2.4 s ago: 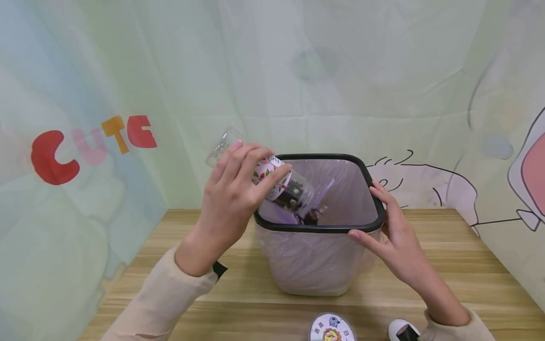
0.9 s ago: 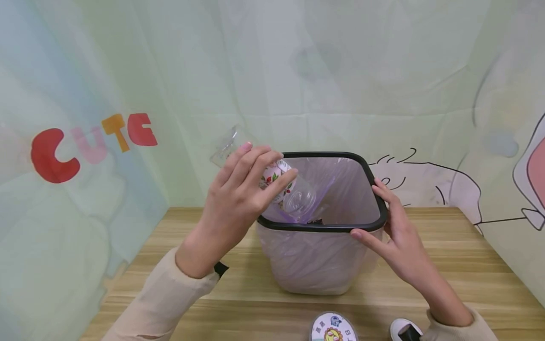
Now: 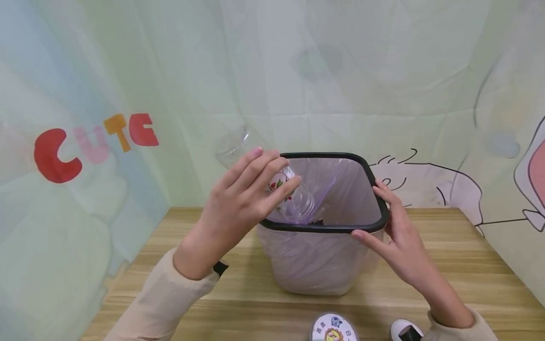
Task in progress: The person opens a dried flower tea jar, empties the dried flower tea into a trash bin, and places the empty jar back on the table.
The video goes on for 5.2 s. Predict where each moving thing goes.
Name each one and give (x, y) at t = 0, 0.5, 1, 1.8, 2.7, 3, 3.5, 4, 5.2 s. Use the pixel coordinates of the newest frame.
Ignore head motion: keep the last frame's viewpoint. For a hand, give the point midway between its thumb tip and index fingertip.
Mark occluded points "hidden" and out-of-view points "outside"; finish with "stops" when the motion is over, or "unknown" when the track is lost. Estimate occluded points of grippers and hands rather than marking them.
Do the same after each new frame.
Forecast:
tall clear jar with floral label: (267, 176) (266, 174) (259, 173) (257, 181) (239, 189) (232, 196) (219, 218) (223, 246) (233, 299)
left hand: (270, 172) (270, 172) (259, 166) (250, 171) (230, 187) (220, 197) (209, 224) (217, 248) (230, 289)
right hand: (352, 208) (351, 208) (352, 207) (358, 212) (367, 236) (371, 246) (372, 256) (375, 261) (374, 277)

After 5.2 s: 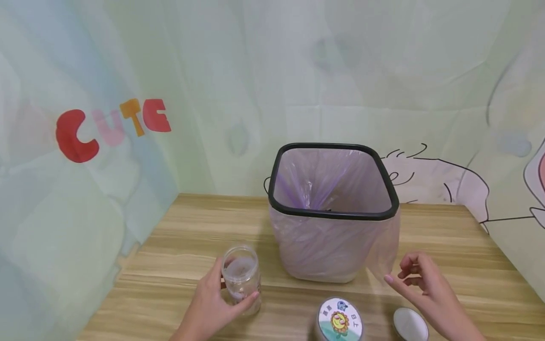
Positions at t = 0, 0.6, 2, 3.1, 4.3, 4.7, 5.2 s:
left hand: (240, 272) (240, 281) (239, 284) (225, 316) (286, 326) (301, 317) (318, 314)
right hand: (380, 266) (378, 268) (376, 271) (376, 276) (359, 293) (352, 308) (334, 316)

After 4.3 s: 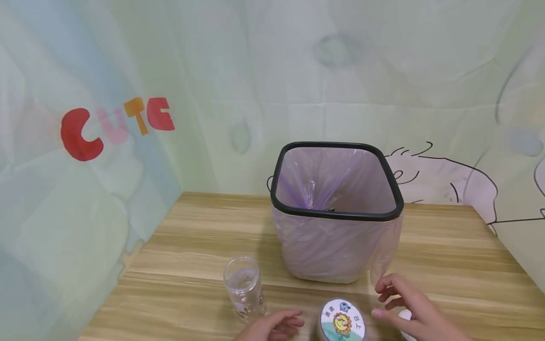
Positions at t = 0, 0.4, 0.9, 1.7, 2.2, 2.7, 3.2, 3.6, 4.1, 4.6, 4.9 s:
short wide clear jar of flower tea: (340, 327) (340, 327) (339, 326) (337, 325) (334, 325) (334, 323) (333, 321) (333, 321) (331, 318) stops
left hand: (288, 326) (303, 318) (320, 315) (326, 314) (326, 315) (327, 314) (328, 311) (328, 311) (327, 309) (324, 309) (323, 309)
right hand: (362, 295) (355, 309) (337, 318) (323, 318) (318, 318) (320, 317) (326, 318) (331, 320) (331, 316) (330, 319) (328, 322)

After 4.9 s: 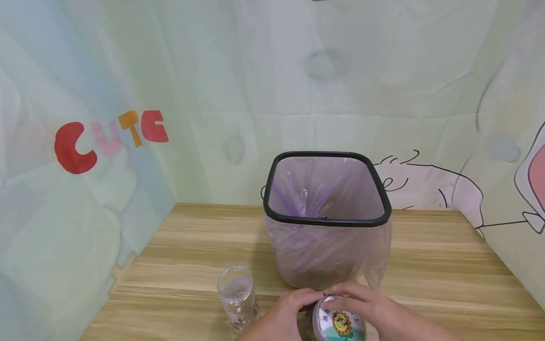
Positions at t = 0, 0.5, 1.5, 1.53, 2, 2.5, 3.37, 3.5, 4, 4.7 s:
round lid with sunflower sticker: (341, 321) (339, 318) (342, 319) (342, 319) (340, 317) (339, 316) (340, 318) (340, 317) (344, 317) (354, 312)
right hand: (322, 328) (316, 315) (314, 329) (314, 329) (317, 322) (314, 316) (311, 318) (313, 314) (315, 318) (325, 311)

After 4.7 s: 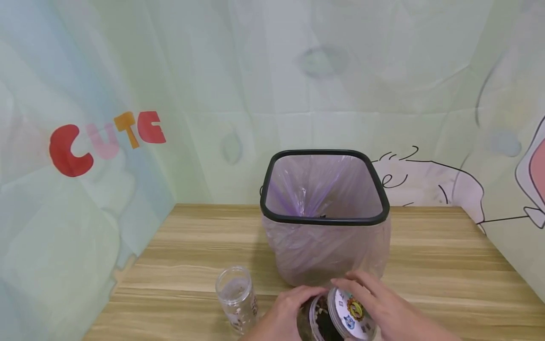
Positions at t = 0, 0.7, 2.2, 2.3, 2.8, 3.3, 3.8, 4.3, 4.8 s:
round lid with sunflower sticker: (353, 312) (366, 311) (371, 331) stops
left hand: (318, 314) (308, 314) (303, 313) stops
right hand: (324, 311) (338, 302) (344, 313) (344, 313) (339, 328) (338, 330) (338, 331) (338, 332) (348, 320)

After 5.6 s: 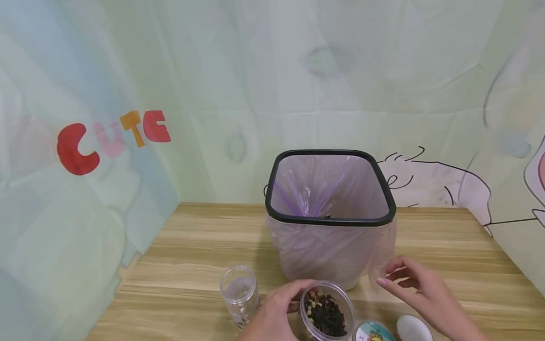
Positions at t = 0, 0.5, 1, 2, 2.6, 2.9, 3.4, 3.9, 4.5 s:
short wide clear jar of flower tea: (325, 314) (323, 306) (311, 292) (267, 251) (240, 220) (234, 204) (237, 180) (249, 168) (266, 165)
left hand: (311, 309) (311, 302) (303, 293) (262, 248) (235, 217) (229, 199) (230, 176) (243, 167) (259, 164)
right hand: (369, 272) (372, 237) (370, 213) (366, 208) stops

